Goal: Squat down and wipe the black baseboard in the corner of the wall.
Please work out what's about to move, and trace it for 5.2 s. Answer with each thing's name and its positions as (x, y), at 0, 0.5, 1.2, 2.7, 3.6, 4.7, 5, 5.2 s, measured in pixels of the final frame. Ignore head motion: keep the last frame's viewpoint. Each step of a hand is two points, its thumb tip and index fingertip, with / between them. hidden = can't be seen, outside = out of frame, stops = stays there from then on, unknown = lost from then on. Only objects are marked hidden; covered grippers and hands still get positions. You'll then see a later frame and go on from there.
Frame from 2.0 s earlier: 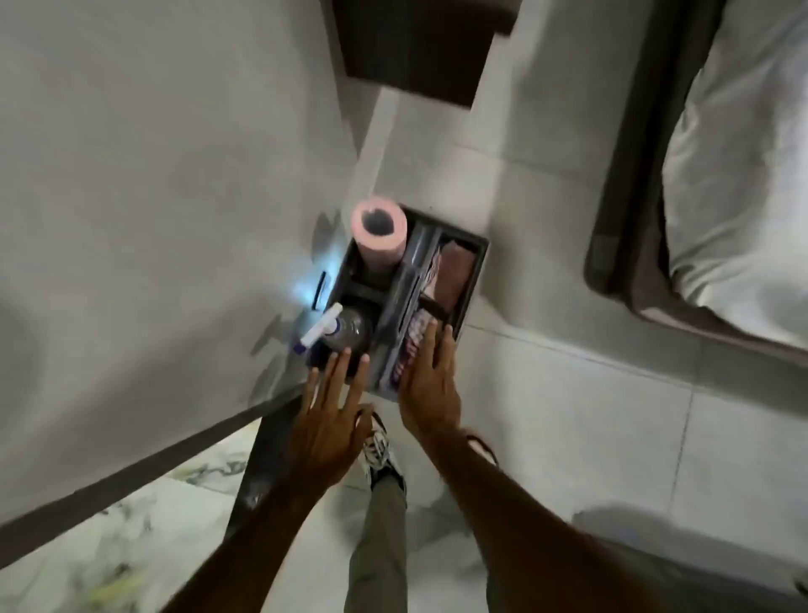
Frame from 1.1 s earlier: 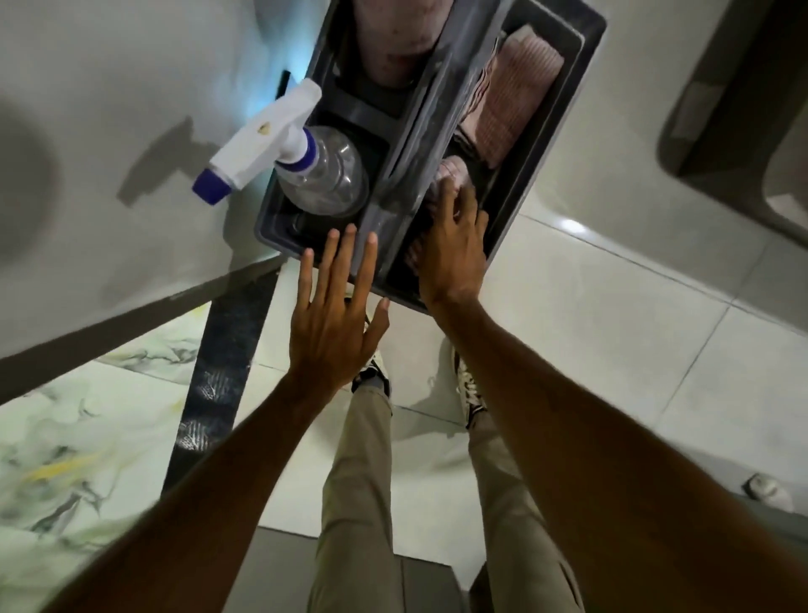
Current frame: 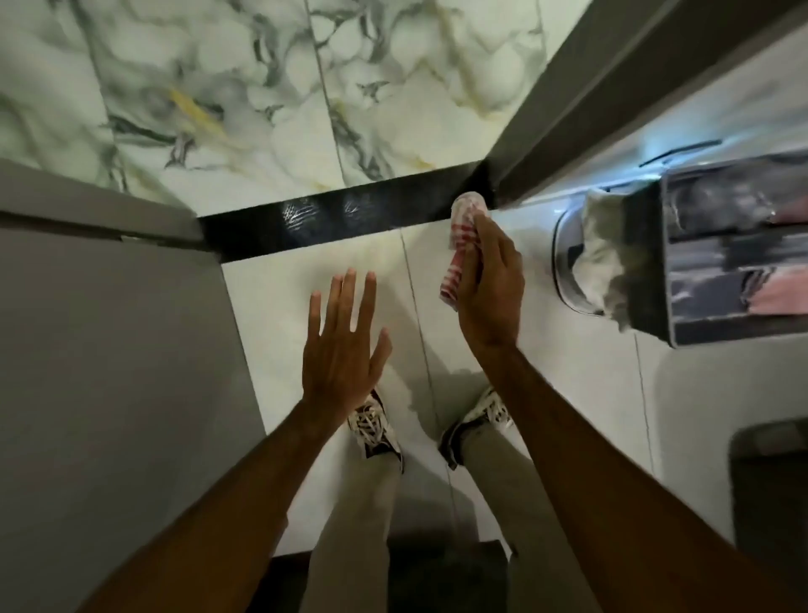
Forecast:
red and white striped rag: (462, 246) (445, 215) (443, 213) (450, 204) (360, 218) (372, 212) (308, 203) (329, 211)
left hand: (388, 323)/(365, 275) (381, 286)/(369, 265) (387, 273)/(383, 247) (375, 274)/(371, 250) (354, 282)/(345, 258) (332, 283)/(322, 262) stops
right hand: (459, 246)/(481, 217) (447, 209)/(464, 199) (435, 234)/(442, 212) (437, 222)/(450, 200) (369, 241)/(360, 218) (373, 232)/(372, 209) (320, 224)/(309, 198) (340, 238)/(333, 208)

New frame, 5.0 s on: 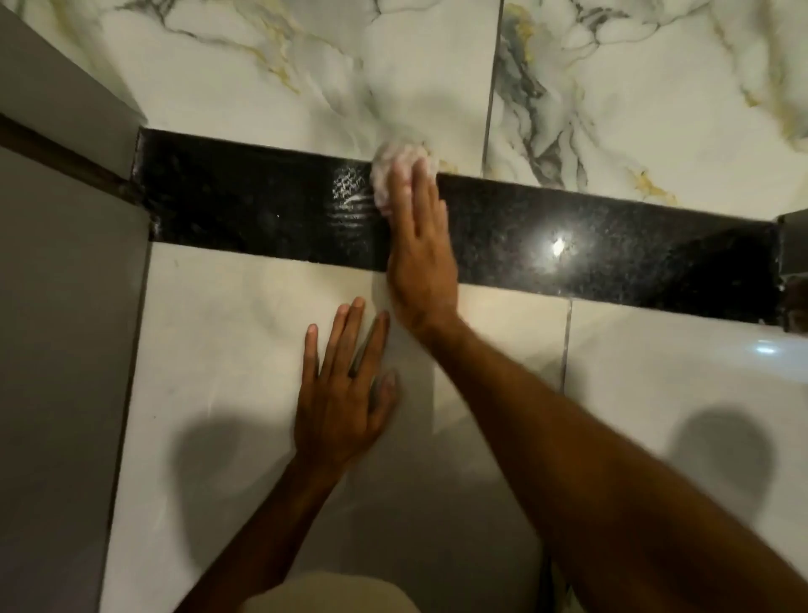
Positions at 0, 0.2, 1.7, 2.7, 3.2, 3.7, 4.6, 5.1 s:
red and white striped rag: (403, 177) (443, 212) (443, 209) (396, 191) (301, 196) (265, 181) (438, 228) (648, 259)
left hand: (388, 367)/(376, 314) (390, 366)/(370, 313) (332, 358)/(305, 309) (289, 344)/(254, 299) (271, 345)/(223, 307) (271, 347)/(219, 308) (354, 359)/(322, 310) (471, 364)/(461, 302)
right hand: (411, 232)/(410, 167) (440, 277)/(457, 207) (428, 259)/(440, 205) (391, 236)/(397, 179) (313, 248)/(303, 194) (279, 233)/(264, 178) (432, 283)/(437, 228) (611, 296)/(650, 255)

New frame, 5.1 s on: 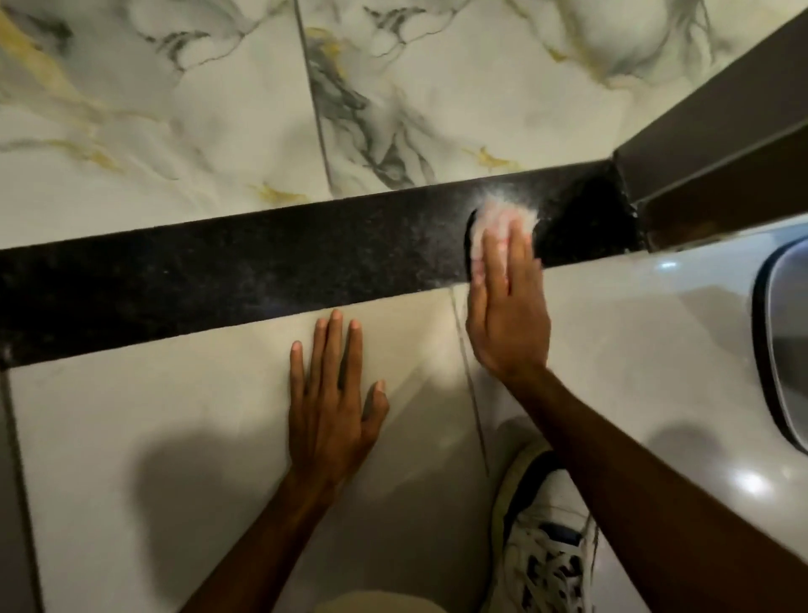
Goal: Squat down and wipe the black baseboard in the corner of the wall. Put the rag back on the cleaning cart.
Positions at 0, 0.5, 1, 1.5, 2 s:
red and white striped rag: (500, 230) (600, 191) (625, 431) hidden outside
left hand: (375, 379)/(348, 323) (428, 366)/(407, 310) (596, 603)/(513, 426) unknown
right hand: (481, 273)/(501, 226) (566, 219)/(598, 184) (639, 475)/(644, 380) unknown

